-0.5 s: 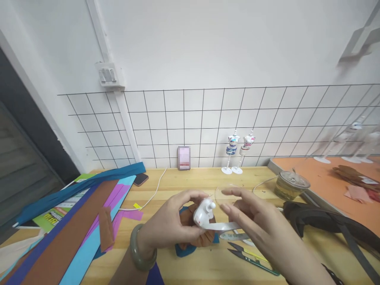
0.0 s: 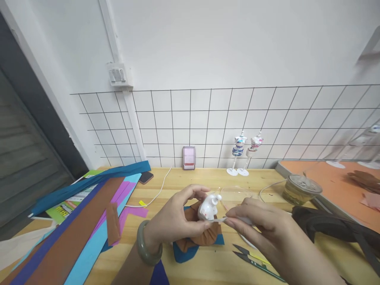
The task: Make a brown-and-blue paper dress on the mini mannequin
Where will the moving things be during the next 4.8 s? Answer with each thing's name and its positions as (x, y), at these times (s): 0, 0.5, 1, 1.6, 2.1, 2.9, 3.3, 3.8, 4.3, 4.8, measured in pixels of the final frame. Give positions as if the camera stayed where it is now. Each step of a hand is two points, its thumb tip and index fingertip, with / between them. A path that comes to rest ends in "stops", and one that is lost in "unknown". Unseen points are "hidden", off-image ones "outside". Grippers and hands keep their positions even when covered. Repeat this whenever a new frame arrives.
mini mannequin in a brown-and-blue paper dress: (203, 223) (203, 226) (205, 228) (207, 236) (202, 236) (193, 255) (201, 232) (207, 222) (209, 218) (209, 218)
strip of white tape: (226, 219) (235, 214) (236, 215) (237, 217) (230, 218) (223, 237) (196, 196) (190, 202) (225, 236) (221, 239)
left hand: (208, 226)/(209, 192) (210, 229)/(208, 201) (211, 233)/(211, 206) (214, 246)/(217, 197) (193, 195)/(207, 184) (203, 209)/(207, 211) (189, 189)/(187, 194) (173, 195)/(173, 198) (220, 278)/outside (173, 226)/(198, 263)
right hand: (229, 222)/(227, 228) (226, 212)/(225, 221) (222, 214)/(224, 221) (222, 219)/(219, 220) (216, 222)/(208, 220) (208, 243)/(199, 239) (217, 214)/(211, 210) (226, 200)/(220, 200) (224, 202)/(218, 205) (225, 202)/(221, 214)

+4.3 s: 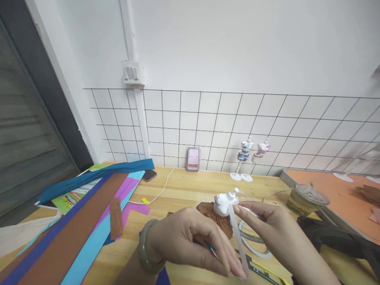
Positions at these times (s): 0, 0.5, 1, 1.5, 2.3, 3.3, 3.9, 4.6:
mini mannequin in a brown-and-blue paper dress: (217, 219) (216, 220) (213, 227) (211, 227) (200, 214) (208, 238) (211, 243) (217, 246)
strip of white tape: (237, 237) (228, 241) (238, 231) (230, 227) (214, 210) (244, 209) (254, 223) (258, 220)
left hand: (233, 279)/outside (189, 222)/(214, 261) (223, 218)/(217, 180) (220, 211)/(217, 179) (206, 200)/(204, 170) (212, 208)/(212, 177) (209, 216)/(217, 200) (235, 217)/(239, 199)
right hand: (233, 205)/(225, 208) (234, 205)/(228, 217) (231, 211)/(228, 228) (229, 211)/(224, 228) (219, 217)/(217, 211) (243, 208)/(240, 214) (248, 210)/(248, 215) (255, 219)/(250, 222)

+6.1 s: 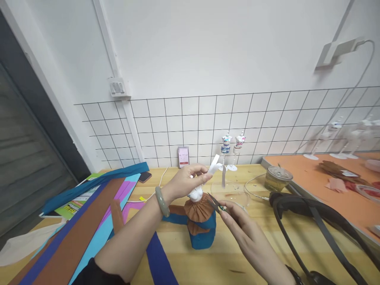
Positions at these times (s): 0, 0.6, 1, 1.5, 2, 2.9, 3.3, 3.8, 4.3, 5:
mini mannequin in a brown-and-blue paper dress: (200, 215) (200, 215) (200, 215) (200, 215) (200, 215) (200, 215) (200, 215) (200, 215) (200, 215) (196, 228)
strip of white tape: (215, 163) (212, 164) (212, 164) (211, 164) (210, 164) (211, 164) (207, 163) (209, 165) (213, 168) (249, 206)
yellow-and-black thread snips: (218, 205) (211, 198) (210, 197) (210, 196) (210, 197) (211, 196) (227, 212) (234, 242) (242, 248) (242, 248)
left hand: (213, 175)/(209, 181) (211, 176)/(208, 184) (211, 177)/(208, 183) (211, 176)/(207, 183) (210, 175)/(207, 182) (211, 175)/(209, 184) (206, 172)/(205, 182) (208, 174)/(206, 185) (214, 184)/(215, 191) (209, 194)/(210, 170)
right hand: (222, 212)/(215, 204) (214, 204)/(205, 196) (213, 204)/(206, 197) (215, 203)/(208, 196) (215, 203)/(208, 197) (214, 201)/(207, 199) (232, 223)/(227, 215) (234, 233)/(231, 224) (214, 175)/(211, 185) (250, 212)/(251, 221)

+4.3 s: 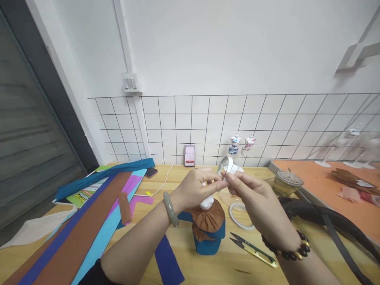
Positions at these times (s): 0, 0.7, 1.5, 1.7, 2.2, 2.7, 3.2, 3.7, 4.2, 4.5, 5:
mini mannequin in a brown-and-blue paper dress: (208, 222) (205, 224) (206, 230) (205, 232) (203, 235) (208, 240) (207, 246) (215, 216) (183, 176) (178, 176) (180, 175)
strip of white tape: (229, 166) (256, 208) (265, 223) (265, 223) hidden hidden hidden hidden hidden hidden hidden
left hand: (227, 183)/(227, 190) (223, 192)/(222, 168) (223, 191)/(220, 164) (222, 190)/(219, 164) (215, 189)/(212, 158) (194, 165)/(216, 161) (184, 160)/(206, 166) (160, 190)/(162, 197) (149, 197)/(157, 210) (151, 198)/(157, 209) (154, 200)/(160, 210)
right hand: (228, 173)/(223, 183) (256, 214)/(257, 223) (212, 204)/(213, 191) (211, 204)/(212, 192) (225, 196)/(217, 193) (211, 201)/(207, 203) (212, 206)/(209, 210) (227, 176)/(227, 181) (189, 147)/(192, 153) (182, 149)/(185, 155) (183, 151)/(185, 151)

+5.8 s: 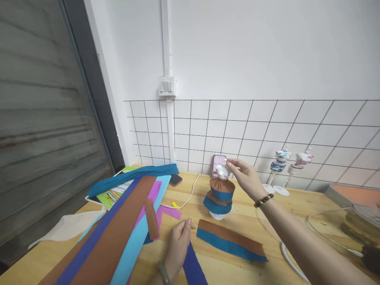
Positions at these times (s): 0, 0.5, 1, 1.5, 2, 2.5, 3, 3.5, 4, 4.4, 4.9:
brown-and-blue paper strip: (231, 241) (231, 241) (220, 241) (218, 236) (220, 237) (225, 241) (230, 244) (234, 248) (236, 248) (229, 256) (231, 281)
left hand: (190, 217)/(194, 230) (195, 221)/(194, 233) (200, 234)/(195, 216) (200, 240)/(200, 217) (204, 238)/(207, 219) (208, 244)/(214, 223) (210, 248)/(214, 225) (210, 251)/(215, 229) (205, 239)/(202, 215) (210, 246)/(207, 219) (209, 247)/(206, 223)
right hand: (228, 162)/(226, 162) (232, 221)/(230, 222) (223, 233)/(222, 241) (229, 246)/(221, 227) (234, 245)/(222, 234) (239, 248)/(226, 238) (250, 250)/(233, 243) (259, 259)/(238, 249) (249, 261)/(238, 248) (242, 261)/(229, 226) (230, 276)/(211, 252)

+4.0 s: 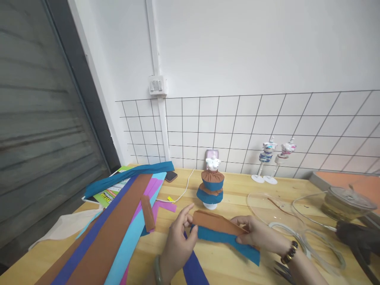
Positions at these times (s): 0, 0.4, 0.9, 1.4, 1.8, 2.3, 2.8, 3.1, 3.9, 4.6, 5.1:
mini mannequin in a brown-and-blue paper dress: (211, 184) (211, 184) (211, 184) (211, 184) (211, 184) (213, 184) (213, 188) (212, 218) (218, 233) (215, 236) (215, 236)
brown-and-blue paper strip: (224, 231) (216, 237) (213, 254) (228, 247) (233, 248) (256, 242) (263, 242) (269, 242) (255, 240) stops
left hand: (196, 226)/(194, 205) (200, 231)/(198, 208) (197, 230)/(196, 211) (195, 211)/(188, 196) (198, 193)/(194, 186) (221, 171)/(203, 154) (216, 170)/(195, 152) (211, 188)/(201, 166) (222, 204)/(218, 178) stops
right hand: (237, 242)/(228, 232) (229, 242)/(220, 213) (214, 252)/(200, 235) (215, 231)/(217, 234) (229, 235)/(230, 236) (247, 217)/(238, 219) (251, 213)/(242, 219) (253, 204)/(251, 217) (240, 206)/(241, 219) (240, 209)/(238, 215) (240, 206)/(241, 216)

